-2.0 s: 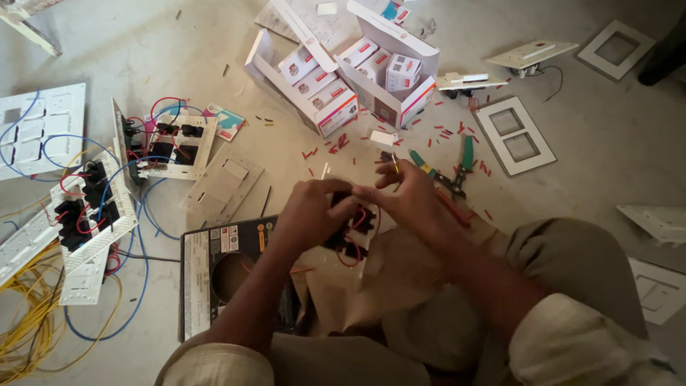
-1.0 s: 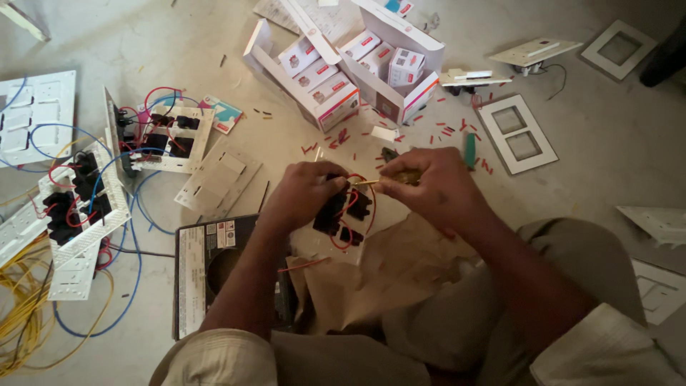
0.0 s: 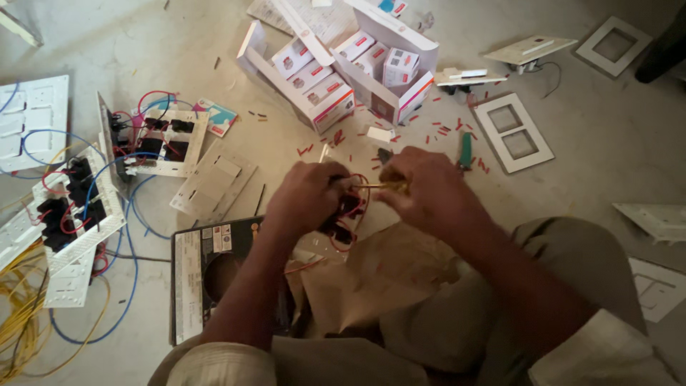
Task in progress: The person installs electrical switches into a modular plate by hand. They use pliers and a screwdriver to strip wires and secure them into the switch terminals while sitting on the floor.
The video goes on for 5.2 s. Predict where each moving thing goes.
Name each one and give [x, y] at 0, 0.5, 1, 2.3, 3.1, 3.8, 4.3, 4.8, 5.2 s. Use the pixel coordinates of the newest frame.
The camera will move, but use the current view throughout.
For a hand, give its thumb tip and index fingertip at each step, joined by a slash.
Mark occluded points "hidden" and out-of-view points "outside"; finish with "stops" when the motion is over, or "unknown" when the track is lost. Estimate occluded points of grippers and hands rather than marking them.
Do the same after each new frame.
right hand: [373, 199]/[386, 178] [382, 189]/[402, 197] [376, 203]/[392, 190] [381, 197]/[393, 193] [380, 203]/[391, 182] [387, 183]/[404, 192] [370, 201]/[383, 181] [376, 197]/[388, 180] [372, 183]/[386, 189]

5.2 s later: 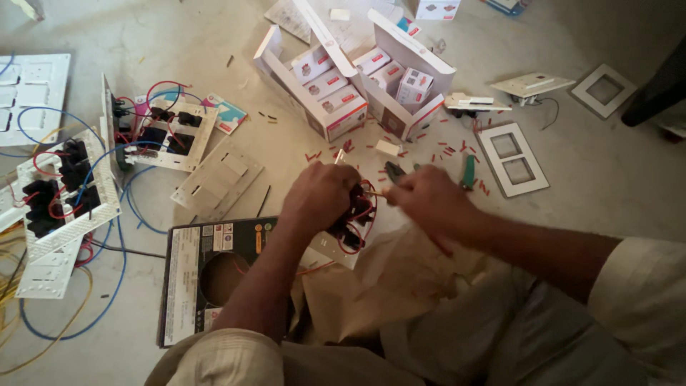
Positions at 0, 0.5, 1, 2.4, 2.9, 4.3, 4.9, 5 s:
white modular plate with black switches: [345, 220] [339, 221] [334, 219] [333, 227] [333, 237] [361, 217] [359, 222] [359, 223]
yellow screwdriver: [384, 195] [379, 196] [373, 191] [372, 192] [374, 194] hidden [416, 257] [416, 257]
left hand: [350, 181]/[357, 183] [348, 180]/[357, 182] [346, 180]/[353, 181] [346, 179]/[353, 180] [345, 179]/[352, 183] [369, 198]/[369, 163] [358, 193]/[369, 171] [362, 207]/[364, 170]
right hand: [382, 193]/[392, 200] [391, 203]/[407, 202] [396, 201]/[386, 185] [390, 193]/[393, 183] [384, 193]/[393, 193] [398, 218]/[414, 215] [391, 215]/[383, 192] [389, 212]/[381, 189]

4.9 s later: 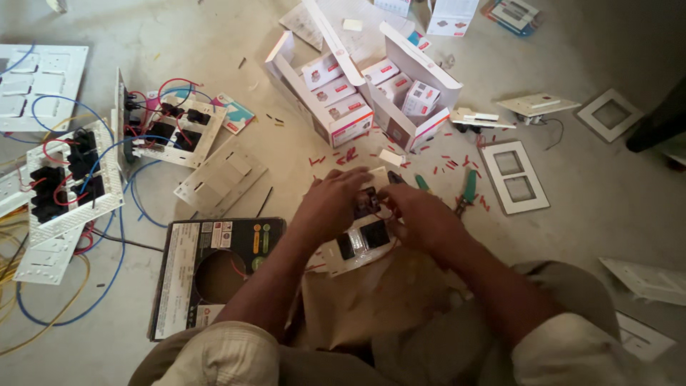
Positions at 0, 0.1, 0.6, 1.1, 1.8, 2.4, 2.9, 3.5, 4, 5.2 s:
white modular plate with black switches: [357, 223] [357, 224] [350, 225] [364, 224] [363, 229] [342, 208] [342, 208] [342, 208] [342, 208] [340, 202]
red-handled pliers: [398, 181] [398, 181] [398, 181] [398, 181] [398, 181] [409, 218] [419, 192] [405, 237] [389, 247] [415, 214]
red supply wire: [316, 267] [316, 267] [316, 267] [316, 267] [316, 267] [316, 267] [342, 260] [343, 217] [350, 210] [329, 248]
left hand: [358, 198]/[370, 178] [362, 212]/[365, 176] [351, 219]/[378, 184] [341, 213]/[356, 181] [337, 198]/[330, 184] [339, 215]/[327, 210] [369, 260]/[367, 257] [356, 221]/[355, 221] [349, 207]/[349, 207] [317, 211]/[311, 194]
right hand: [389, 222]/[382, 199] [387, 219]/[381, 196] [386, 198]/[388, 190] [395, 188]/[395, 193] [393, 193]/[395, 201] [405, 216]/[425, 201] [420, 193]/[426, 208] [417, 257]/[401, 233] [389, 273]/[392, 273] [427, 233]/[425, 213]

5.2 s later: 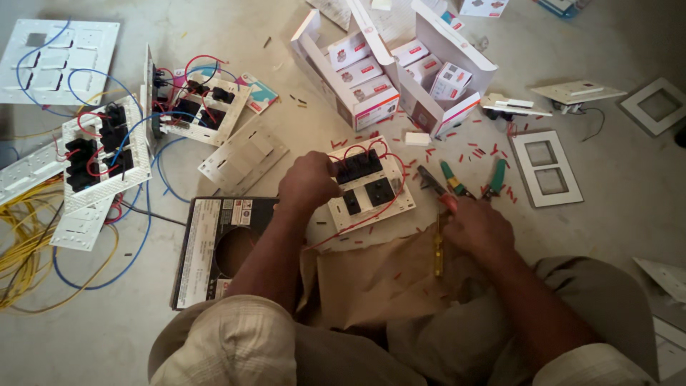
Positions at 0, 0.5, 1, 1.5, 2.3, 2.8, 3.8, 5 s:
red-handled pliers: [446, 198] [442, 198] [441, 197] [445, 195] [463, 193] [449, 196] [384, 230] [388, 223]
red supply wire: [348, 228] [348, 228] [348, 228] [348, 228] [373, 196] [345, 177] [360, 195] [366, 192]
left hand: [337, 195]/[332, 177] [330, 185]/[324, 164] [342, 196]/[342, 160] [373, 198]/[363, 193] [367, 198]/[364, 203] [337, 180]/[340, 189] [358, 204]/[353, 185] [365, 196]/[362, 206]
right hand: [450, 222]/[448, 201] [449, 222]/[458, 215] [450, 224]/[457, 217] [452, 221]/[459, 214] [454, 208]/[447, 191] [440, 202]/[435, 194] [387, 262]/[372, 240] [382, 244]/[391, 252]

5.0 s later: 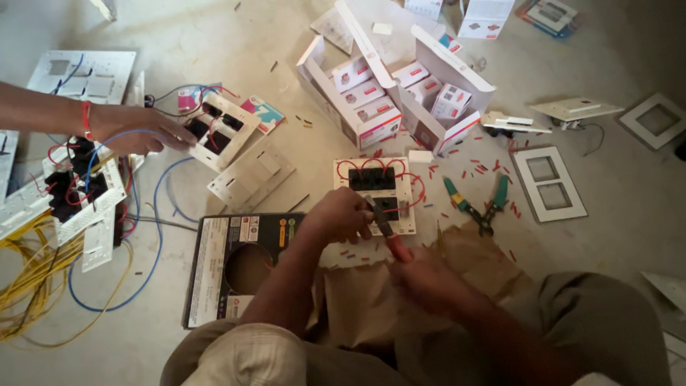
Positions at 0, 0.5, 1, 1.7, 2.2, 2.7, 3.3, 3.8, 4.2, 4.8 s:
white modular plate with black switches: [374, 196] [374, 196] [374, 196] [374, 196] [374, 196] [374, 196] [374, 196] [373, 202] [371, 201] [388, 200]
red-handled pliers: [393, 242] [394, 244] [393, 244] [391, 247] [395, 249] [395, 240] [398, 246] [480, 206] [462, 228] [455, 226]
red supply wire: [371, 211] [373, 214] [373, 211] [373, 212] [372, 214] [373, 209] [368, 193] [262, 264] stops
left hand: [370, 215]/[366, 226] [370, 215]/[366, 224] [369, 211]/[367, 222] [371, 213]/[366, 223] [369, 211]/[365, 220] [369, 208]/[370, 219] [366, 194]/[365, 203] [354, 204]/[329, 194] [355, 209]/[330, 197] [352, 227]/[352, 211]
right hand: [387, 264]/[397, 272] [385, 258]/[381, 261] [386, 262]/[388, 272] [384, 272]/[382, 269] [387, 257]/[386, 266] [387, 258]/[387, 263] [392, 247]/[387, 258] [471, 220]/[468, 215] [470, 250]/[463, 240] [447, 228]/[467, 212]

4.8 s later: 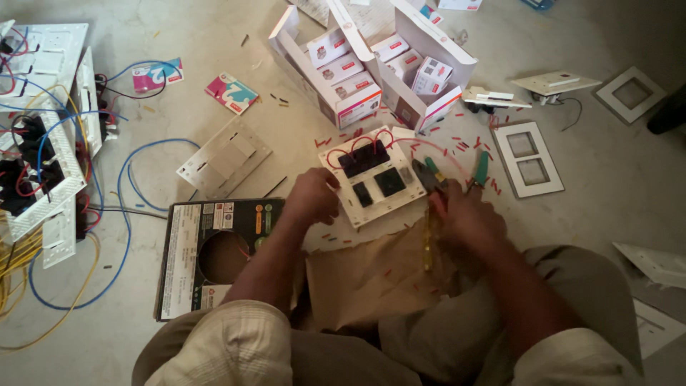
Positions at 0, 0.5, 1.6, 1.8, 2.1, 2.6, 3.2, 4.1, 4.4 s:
red-handled pliers: [439, 202] [441, 200] [422, 216] [424, 210] [424, 202] [406, 206] [401, 201] [434, 191] [439, 194]
red supply wire: [244, 246] hidden [224, 51] [257, 207] [273, 216] [270, 230] [270, 240] stops
left hand: [337, 206]/[337, 189] [348, 150]/[353, 151] [236, 85]/[251, 79] [339, 154]/[351, 146] [366, 173]/[367, 178] [375, 177]/[370, 179] [369, 193]/[369, 184] [383, 172]/[354, 177] [382, 166]/[379, 168]
right hand: [431, 203]/[451, 188] [428, 214]/[451, 194] [423, 222]/[408, 225] [421, 224]/[412, 218] [418, 231]/[416, 221] [404, 232]/[405, 234] [405, 220]/[414, 215] [429, 200]/[436, 221] [430, 218]/[443, 205]

